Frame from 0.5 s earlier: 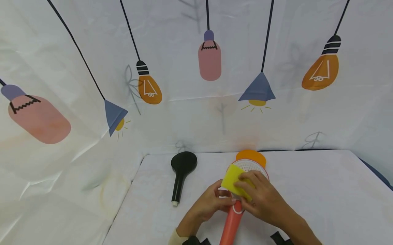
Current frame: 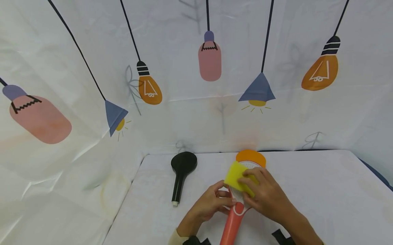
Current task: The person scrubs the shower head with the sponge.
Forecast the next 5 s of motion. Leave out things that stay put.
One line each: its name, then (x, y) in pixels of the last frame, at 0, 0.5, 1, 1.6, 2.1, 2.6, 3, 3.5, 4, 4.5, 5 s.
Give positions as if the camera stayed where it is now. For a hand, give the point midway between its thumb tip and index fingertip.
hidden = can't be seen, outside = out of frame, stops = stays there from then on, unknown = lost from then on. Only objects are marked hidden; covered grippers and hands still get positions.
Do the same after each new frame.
coral shower head with white face: (241, 200) (244, 203) (243, 204) (236, 188) (225, 181) (222, 179) (229, 182) (229, 183) (228, 183) (226, 181) (217, 178)
yellow sponge: (240, 179) (260, 163) (252, 168) (232, 191) (229, 215) (231, 214) (237, 187) (244, 175) (241, 179) (235, 189) (229, 213)
left hand: (237, 198) (241, 200) (241, 193) (229, 184) (215, 172) (214, 172) (220, 175) (220, 175) (219, 175) (215, 174) (209, 172)
right hand: (245, 188) (264, 173) (252, 178) (233, 202) (232, 231) (234, 230) (239, 198) (245, 186) (241, 191) (235, 201) (235, 228)

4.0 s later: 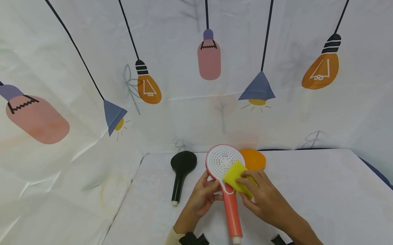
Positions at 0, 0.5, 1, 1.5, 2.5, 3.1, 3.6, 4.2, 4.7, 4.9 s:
coral shower head with white face: (227, 182) (226, 181) (217, 178) (218, 179) (226, 185) (223, 185) (218, 181) (214, 176) (219, 177) (222, 180)
yellow sponge: (240, 179) (234, 189) (229, 213) (226, 207) (239, 175) (231, 182) (227, 194) (224, 218) (228, 206) (232, 196)
left hand: (219, 174) (215, 173) (208, 172) (211, 172) (223, 180) (223, 179) (216, 173) (211, 169) (216, 176) (219, 178)
right hand: (241, 191) (235, 201) (234, 228) (231, 221) (245, 187) (236, 194) (232, 208) (227, 232) (232, 220) (237, 208)

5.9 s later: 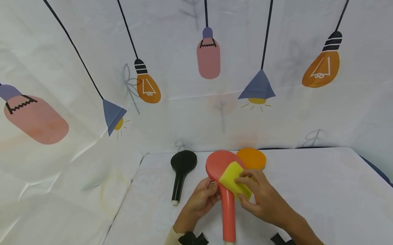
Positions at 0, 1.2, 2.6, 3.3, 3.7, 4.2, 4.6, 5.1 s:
coral shower head with white face: (226, 186) (216, 177) (230, 187) (229, 184) (225, 182) (222, 180) (221, 180) (226, 183)
yellow sponge: (236, 180) (230, 213) (239, 178) (234, 191) (231, 201) (230, 214) (227, 206) (232, 188)
left hand: (223, 182) (211, 172) (226, 182) (222, 179) (218, 176) (214, 171) (213, 173) (220, 177)
right hand: (238, 192) (234, 227) (240, 188) (237, 202) (234, 213) (233, 229) (230, 218) (235, 199)

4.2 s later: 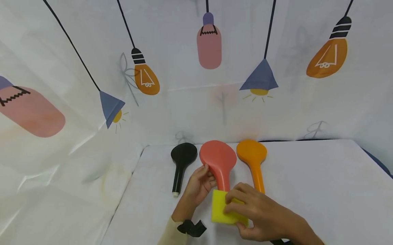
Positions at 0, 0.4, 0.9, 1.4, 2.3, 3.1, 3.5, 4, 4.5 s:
yellow sponge: (229, 208) (227, 200) (232, 182) (238, 172) (229, 192) (232, 212) (228, 203) (233, 179) (235, 182)
left hand: (214, 165) (212, 167) (220, 171) (220, 171) (216, 169) (215, 168) (214, 169) (219, 171) (220, 170)
right hand: (233, 223) (229, 212) (234, 193) (240, 182) (234, 204) (239, 225) (237, 215) (238, 192) (238, 194)

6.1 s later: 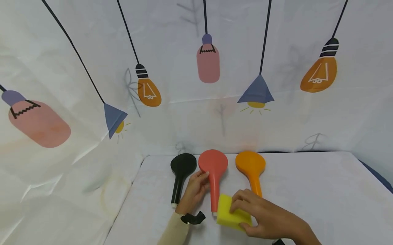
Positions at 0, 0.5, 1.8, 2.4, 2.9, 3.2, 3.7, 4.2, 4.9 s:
yellow sponge: (233, 212) (237, 204) (240, 201) (254, 184) (271, 173) (278, 171) (279, 172) (280, 171) (275, 167)
orange shower head: (253, 174) (253, 174) (253, 174) (253, 174) (253, 174) (253, 174) (254, 175) (251, 177) (237, 184)
left hand: (210, 173) (212, 173) (209, 173) (206, 168) (233, 171) (245, 177) (254, 176) (253, 179) (235, 187)
right hand: (239, 224) (240, 215) (243, 212) (257, 193) (275, 180) (281, 178) (280, 178) (283, 178) (278, 174)

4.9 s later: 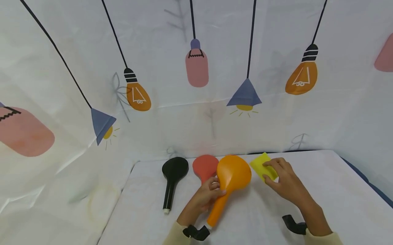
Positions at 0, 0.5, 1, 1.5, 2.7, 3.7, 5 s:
yellow sponge: (264, 167) (259, 167) (252, 168) (234, 178) (234, 179) (257, 165) (225, 188)
left hand: (226, 188) (225, 192) (225, 192) (221, 187) (222, 190) (226, 196) (230, 195)
right hand: (267, 174) (262, 173) (254, 175) (236, 187) (237, 189) (259, 172) (228, 199)

